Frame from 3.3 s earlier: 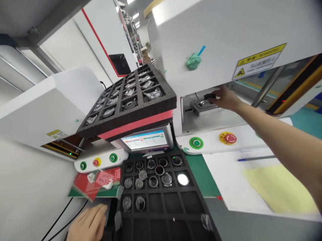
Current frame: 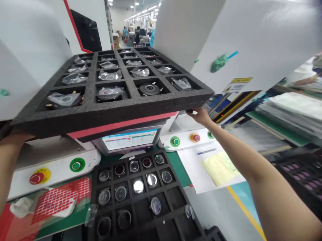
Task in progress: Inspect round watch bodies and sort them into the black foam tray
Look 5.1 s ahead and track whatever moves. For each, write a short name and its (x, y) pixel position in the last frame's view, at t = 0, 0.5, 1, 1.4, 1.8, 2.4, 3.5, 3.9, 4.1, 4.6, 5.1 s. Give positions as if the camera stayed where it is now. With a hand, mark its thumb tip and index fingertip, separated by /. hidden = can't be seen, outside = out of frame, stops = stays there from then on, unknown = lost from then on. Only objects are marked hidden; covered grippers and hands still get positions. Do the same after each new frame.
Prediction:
round black watch body: (155, 206) (155, 206) (155, 206) (155, 206) (155, 206) (162, 204) outside outside outside outside outside
round black watch body: (190, 111) (186, 112) (183, 112) (183, 112) (183, 112) (183, 112) hidden hidden hidden hidden hidden

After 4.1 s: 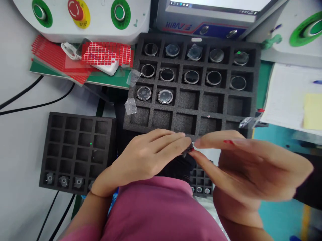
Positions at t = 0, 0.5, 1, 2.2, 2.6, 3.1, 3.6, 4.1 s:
round black watch body: (188, 149) (188, 148) (154, 113) (180, 128) (185, 129) (184, 131) (188, 93) (196, 94)
clear protective film: (248, 123) (248, 123) (248, 123) (196, 142) (192, 138) (185, 135) hidden hidden
left hand: (177, 151)/(192, 144) (180, 152)/(192, 144) (160, 120)/(163, 108) (192, 127)/(184, 130) (184, 133)/(193, 126) (185, 134)/(195, 136) (190, 95)/(187, 94) (201, 107)/(198, 105)
right hand: (191, 153)/(216, 144) (193, 156)/(203, 147) (246, 145)/(278, 146) (197, 140)/(251, 115) (186, 137)/(226, 113) (185, 134)/(230, 112) (243, 119)/(245, 120) (249, 128)/(249, 131)

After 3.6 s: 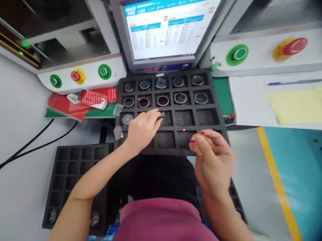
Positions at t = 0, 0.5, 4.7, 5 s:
round black watch body: (52, 216) hidden (64, 184) (165, 114)
left hand: (160, 119)/(160, 117) (171, 127)/(171, 124) (78, 177)/(76, 176) (168, 117)/(163, 119)
right hand: (194, 135)/(200, 134) (202, 141)/(203, 143) (175, 143)/(180, 132) (213, 149)/(223, 139)

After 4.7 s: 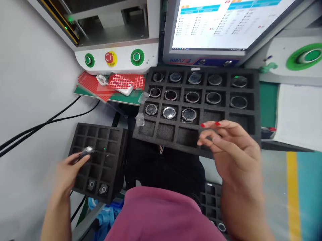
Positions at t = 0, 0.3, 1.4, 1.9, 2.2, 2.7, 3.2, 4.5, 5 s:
round black watch body: (87, 151) (196, 107) (194, 93) (194, 93) (192, 90) (194, 90) (202, 91) (214, 130) (257, 140)
clear protective film: hidden hidden (194, 93) (194, 93) (196, 92) (200, 91) (204, 89) (263, 154) (263, 133)
left hand: (99, 148)/(97, 147) (198, 112)/(192, 113) unknown
right hand: (208, 137)/(217, 127) (254, 152)/(271, 144) (241, 154)/(255, 148) (242, 151)/(248, 147) (254, 146)/(258, 144) (256, 144)/(258, 142) (248, 145)/(266, 143) (270, 157)/outside (269, 131)/(301, 124)

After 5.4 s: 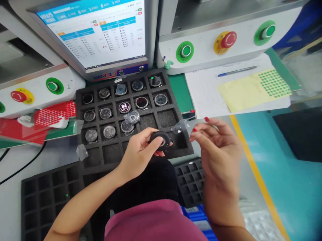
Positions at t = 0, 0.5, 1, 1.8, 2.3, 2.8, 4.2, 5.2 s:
round black watch body: (160, 141) (129, 194) (125, 201) (135, 184) (134, 180) (132, 182) (132, 198) (116, 207)
left hand: (166, 136)/(165, 141) (133, 195)/(143, 190) (122, 201)/(137, 195) (137, 200)/(138, 174) (135, 196)/(139, 171) (139, 197)/(131, 179) (132, 198)/(138, 185) (122, 201)/(132, 190)
right hand: (192, 133)/(206, 123) (150, 169)/(163, 162) (142, 175)/(157, 174) (137, 191)/(152, 194) (131, 192)/(153, 193) (125, 194)/(151, 193) (127, 196)/(136, 197) (116, 216)/(116, 213)

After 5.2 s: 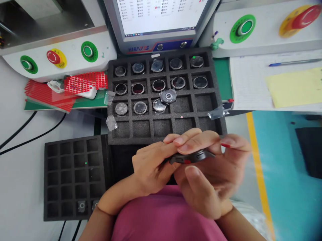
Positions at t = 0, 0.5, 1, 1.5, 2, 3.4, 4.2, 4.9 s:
round black watch body: (190, 157) (177, 159) (164, 154) (143, 121) (139, 93) hidden (143, 90) (143, 90)
round black watch body: (169, 96) (169, 96) (169, 96) (169, 96) (169, 96) (180, 85) (174, 154) (169, 134)
clear protective film: (169, 96) (169, 96) (169, 96) (169, 96) (169, 96) (224, 84) (229, 84) (229, 84)
right hand: (190, 165)/(228, 149) (159, 165)/(200, 169) (156, 164)/(190, 161) (184, 134)/(223, 121) (184, 96)/(197, 85) (225, 82)/(251, 66) (183, 132)/(190, 134) (199, 138)/(204, 144)

